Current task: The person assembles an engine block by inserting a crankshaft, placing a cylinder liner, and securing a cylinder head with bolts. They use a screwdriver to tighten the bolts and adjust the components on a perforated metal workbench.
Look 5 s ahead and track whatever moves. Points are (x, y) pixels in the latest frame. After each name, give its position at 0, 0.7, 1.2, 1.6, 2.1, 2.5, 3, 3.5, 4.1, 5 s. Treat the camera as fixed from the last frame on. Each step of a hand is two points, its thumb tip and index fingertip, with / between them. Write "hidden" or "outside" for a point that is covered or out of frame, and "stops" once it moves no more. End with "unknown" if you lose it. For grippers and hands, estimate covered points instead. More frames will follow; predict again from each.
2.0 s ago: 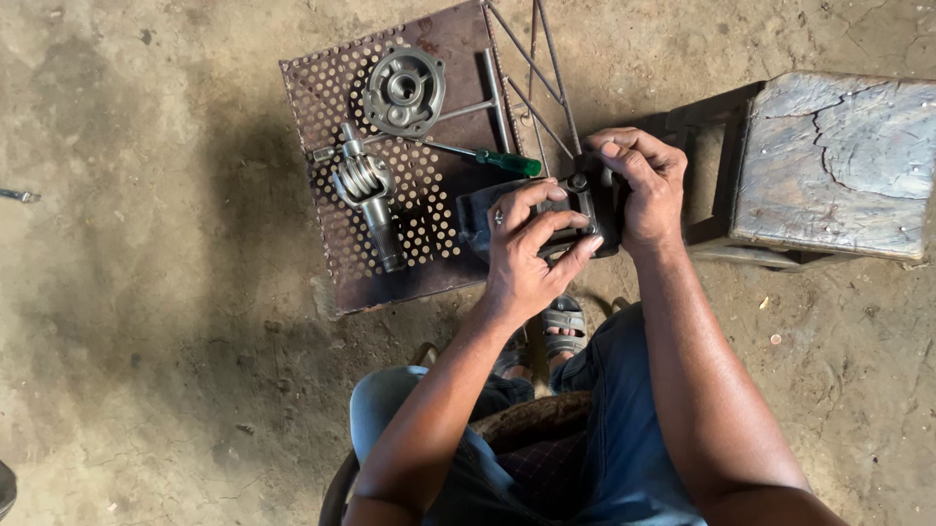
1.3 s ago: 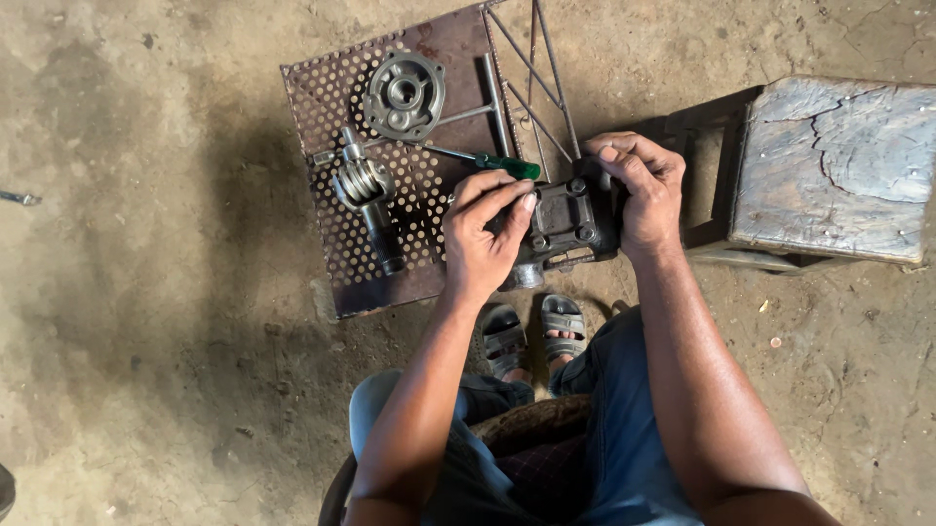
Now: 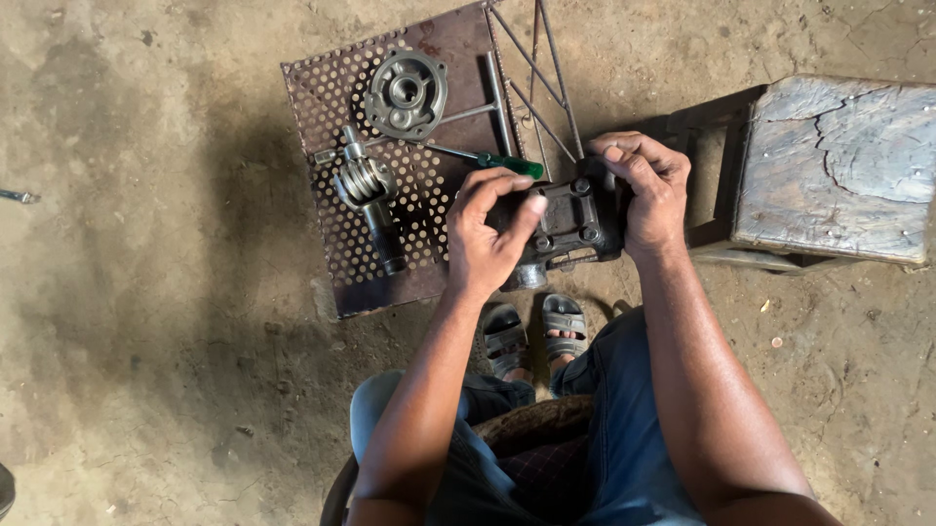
green-handled screwdriver: (496, 161) (496, 161) (496, 161) (487, 163) (598, 198) (692, 221) (648, 178) stops
left hand: (540, 198)/(528, 180) (533, 203)/(534, 189) (454, 170)/(464, 155) (467, 164)/(468, 153) (536, 219)/(554, 211) (570, 272)/(521, 197) (581, 260)/(525, 204) (579, 257)/(523, 226) (580, 257)/(512, 223) (583, 256)/(503, 180)
right hand: (614, 155)/(597, 149) (613, 157)/(597, 148) (614, 156)/(595, 153) (614, 161)/(598, 156) (697, 193)/(702, 99) (915, 221)/(869, 182) (788, 98)/(748, 99) (801, 76)/(756, 67) (792, 80)/(741, 88) (802, 128)/(706, 151)

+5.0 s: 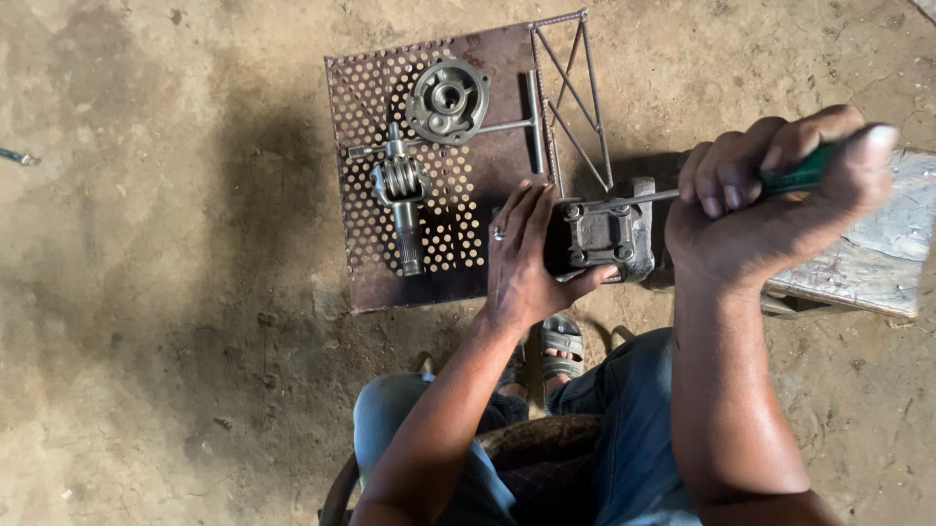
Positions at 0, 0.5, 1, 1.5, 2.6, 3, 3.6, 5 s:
right hand: (859, 161)/(762, 176) (838, 168)/(739, 187) (873, 175)/(768, 183) (851, 169)/(751, 185) (829, 169)/(740, 188) (832, 180)/(741, 191) (827, 176)/(731, 190) (841, 184)/(746, 195)

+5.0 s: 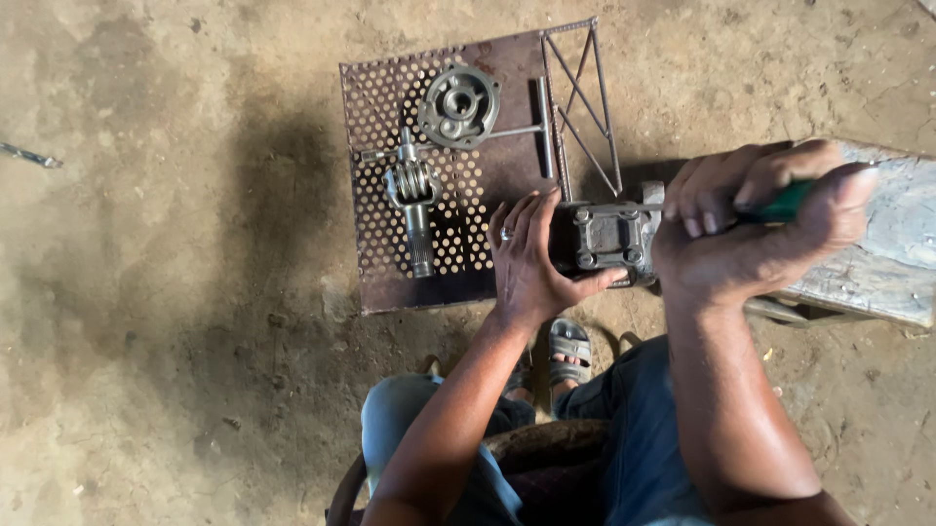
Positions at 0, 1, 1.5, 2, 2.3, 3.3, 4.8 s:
right hand: (848, 191)/(753, 201) (848, 179)/(758, 180) (865, 189)/(761, 201) (857, 191)/(756, 203) (861, 187)/(754, 203) (853, 184)/(755, 197) (855, 181)/(748, 204)

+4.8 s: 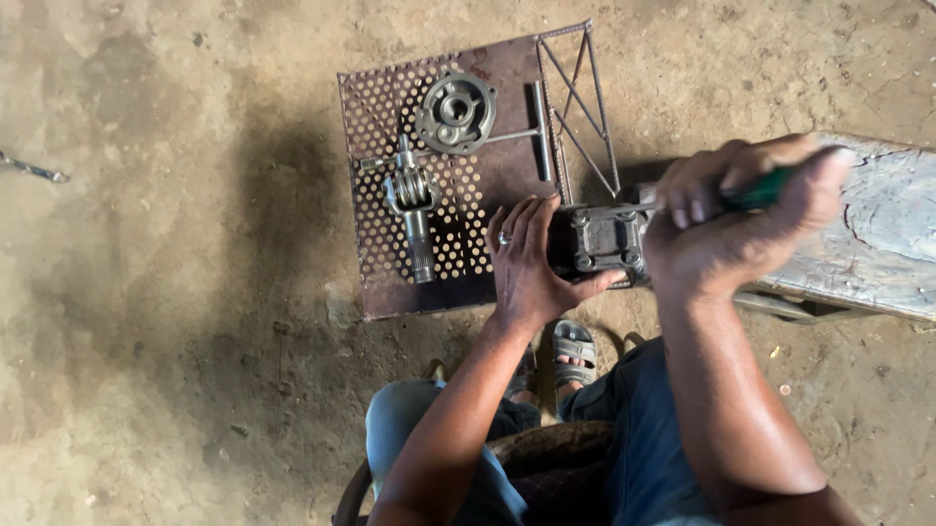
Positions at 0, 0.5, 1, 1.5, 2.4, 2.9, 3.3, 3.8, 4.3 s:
green-handled screwdriver: (693, 199) (695, 198) (704, 197) (705, 201) (702, 200) (699, 197) (702, 190) (781, 173) (775, 172)
left hand: (619, 274)/(551, 197) (621, 276)/(554, 199) (617, 275)/(553, 198) (619, 278)/(553, 200) (621, 275)/(554, 198) (624, 277)/(557, 199) (586, 260)/(555, 197) (587, 225)/(575, 214) (586, 222)/(586, 213)
right hand: (845, 180)/(740, 205) (860, 178)/(763, 182) (862, 186)/(762, 196) (862, 191)/(758, 212) (856, 190)/(746, 202) (854, 183)/(747, 196) (853, 161)/(753, 181) outside/(854, 162) outside/(846, 154)

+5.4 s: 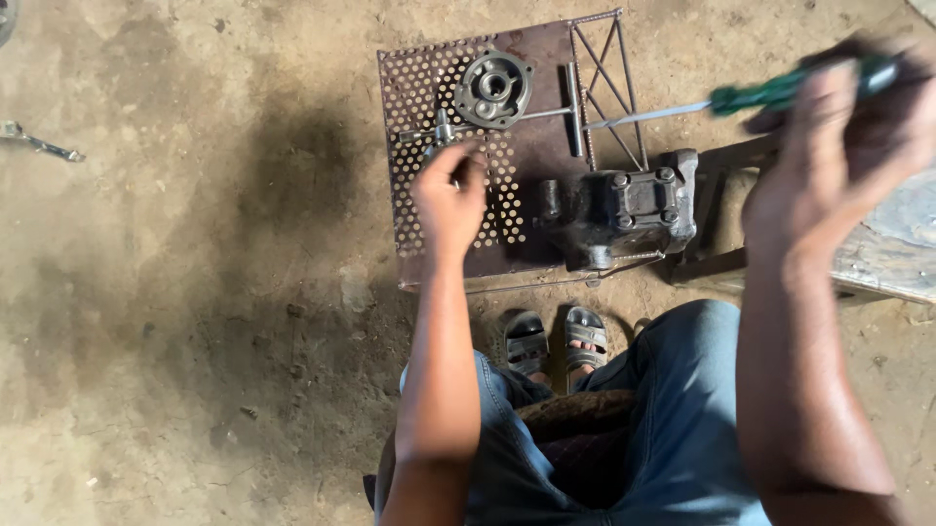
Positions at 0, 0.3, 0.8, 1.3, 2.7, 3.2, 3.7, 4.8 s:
green-handled screwdriver: (731, 99) (549, 224) (513, 243) (515, 232) (506, 197) stops
dark cast metal housing: (617, 207) (617, 207) (617, 207) (617, 207) (637, 195) (634, 206) (624, 209) (622, 210)
left hand: (479, 156)/(479, 142) (451, 156)/(452, 153) (463, 165)/(459, 161) (467, 164)/(463, 161) (623, 179)/(618, 162) (623, 174)/(617, 165) (620, 177)/(616, 166) (621, 231)/(621, 217)
right hand: (831, 69)/(838, 48) (551, 252)/(554, 240) (497, 290)/(499, 264) (501, 279)/(512, 244) (706, 188)/(703, 185) (657, 177)/(666, 161) (658, 172)/(669, 165) (675, 218)/(687, 213)

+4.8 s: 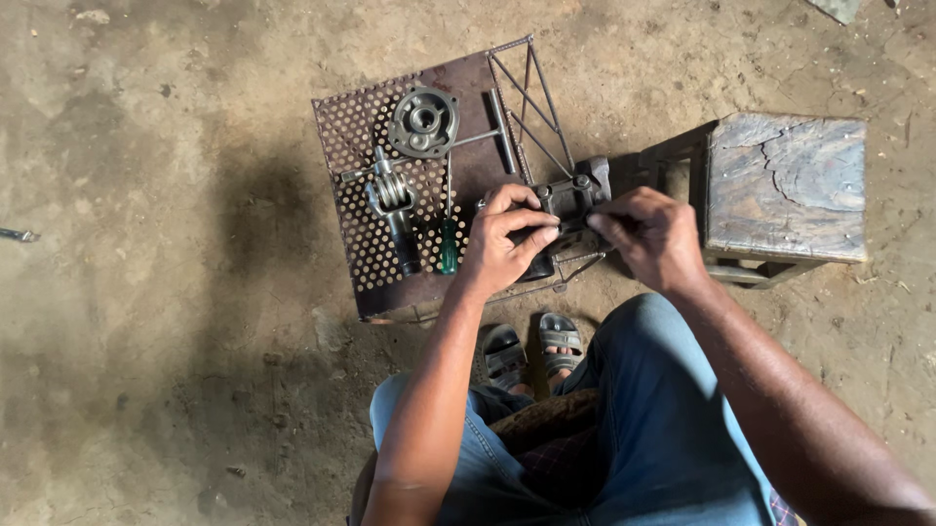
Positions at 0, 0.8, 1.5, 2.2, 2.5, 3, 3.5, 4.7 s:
dark cast metal housing: (553, 216) (534, 222) (541, 235) (594, 161) (544, 219) (530, 240) (542, 214) (524, 223)
left hand: (554, 235)/(552, 222) (467, 193)/(467, 229) (479, 211)/(494, 227) (498, 219)/(508, 204) (419, 226)/(452, 141) (487, 217)/(477, 168) (477, 211)/(474, 207) (492, 235)/(485, 234)
right hand: (602, 216)/(612, 210) (587, 188)/(592, 190) (598, 192)/(593, 188) (630, 137)/(659, 121) (568, 224)/(564, 170) (559, 215)/(539, 167) (507, 166)/(481, 138) (484, 194)/(452, 181)

